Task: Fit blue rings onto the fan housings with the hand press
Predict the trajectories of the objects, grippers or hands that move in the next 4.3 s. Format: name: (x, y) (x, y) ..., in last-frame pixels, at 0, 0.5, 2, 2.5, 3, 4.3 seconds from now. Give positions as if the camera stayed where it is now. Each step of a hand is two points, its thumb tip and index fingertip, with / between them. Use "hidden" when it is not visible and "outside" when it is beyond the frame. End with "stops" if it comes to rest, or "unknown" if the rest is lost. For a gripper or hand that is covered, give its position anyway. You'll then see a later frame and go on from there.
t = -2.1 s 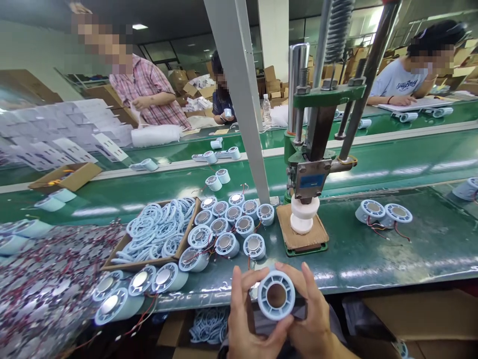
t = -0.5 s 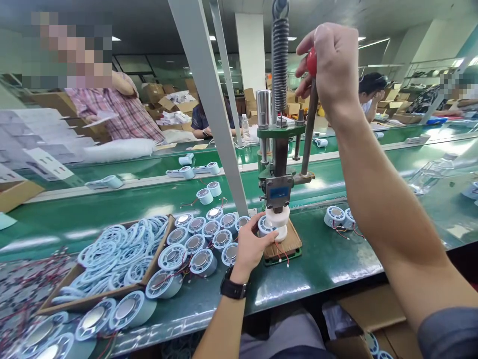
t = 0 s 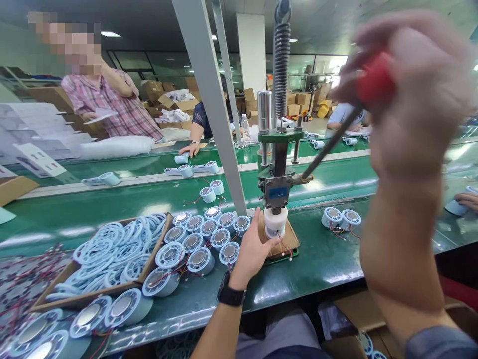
press lever with red knob: (324, 123) (343, 134) (319, 120) stops
blue fan housing: (275, 228) (319, 220) stops
blue fan housing: (229, 253) (228, 257) (216, 259) stops
blue fan housing: (208, 194) (208, 194) (208, 194) hidden hidden (248, 248)
blue plastic ring: hidden hidden hidden hidden (208, 298) (224, 346)
left hand: (276, 237)/(264, 209) (222, 269)/(241, 260) (165, 219)/(167, 219) unknown

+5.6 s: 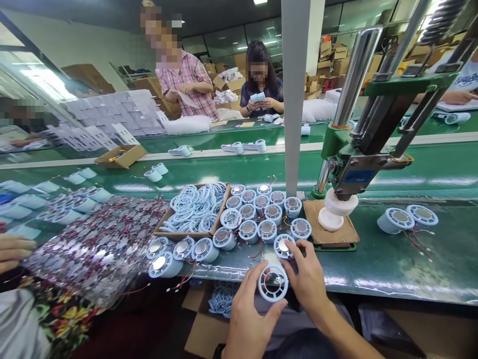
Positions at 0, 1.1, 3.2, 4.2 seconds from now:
press lever with red knob: (433, 95) (433, 95) hidden (457, 63)
blue fan housing: (285, 246) (292, 272) (336, 216) hidden
blue fan housing: (300, 229) (300, 229) (300, 237) (299, 240)
blue plastic ring: (273, 283) (292, 268) hidden hidden
left hand: (270, 297)/(265, 264) (294, 279)/(283, 255) (305, 243)/(308, 226) (189, 208)/(196, 205)
right hand: (287, 257)/(283, 243) (300, 276)/(316, 250) unknown

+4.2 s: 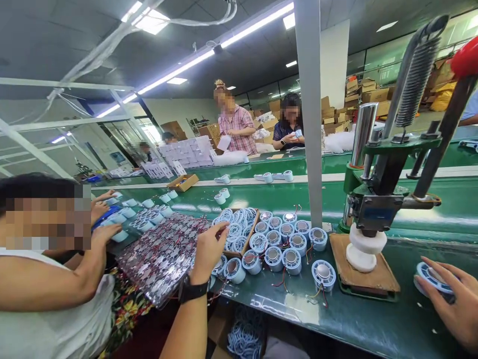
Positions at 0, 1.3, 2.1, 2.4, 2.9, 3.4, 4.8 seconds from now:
press lever with red knob: (447, 128) (447, 128) (447, 128) (447, 128) (447, 128) (447, 128) outside
blue fan housing: (323, 275) (322, 306) (321, 308) (326, 325) (329, 331) (333, 274) (362, 254)
blue fan housing: (291, 260) (291, 260) (291, 260) (291, 260) (291, 260) (291, 260) (307, 282)
blue plastic ring: (223, 225) (322, 301) (321, 302) (327, 320) (330, 326) (335, 270) hidden
left hand: (226, 228)/(231, 227) (319, 313)/(310, 273) (324, 312)/(305, 275) (330, 339)/(308, 290) (340, 355)/(321, 298) (343, 288)/(331, 259) (304, 296)/(321, 281)

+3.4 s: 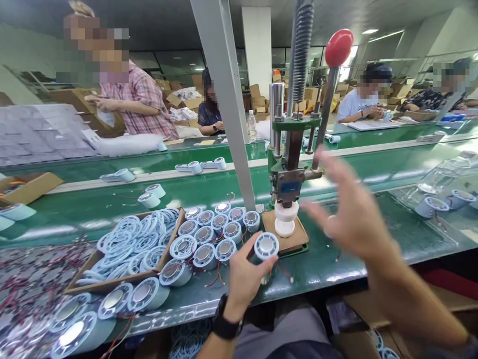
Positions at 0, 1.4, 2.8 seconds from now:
press lever with red knob: (327, 105) (354, 122) (326, 110)
blue fan housing: (265, 249) (286, 224) (286, 224)
blue fan housing: (226, 250) (243, 267) (258, 254)
left hand: (273, 257)/(263, 236) (240, 281)/(255, 260) (231, 294)/(228, 303)
right hand: (302, 202)/(310, 150) (404, 77)/(369, 45) (254, 294)/(245, 271)

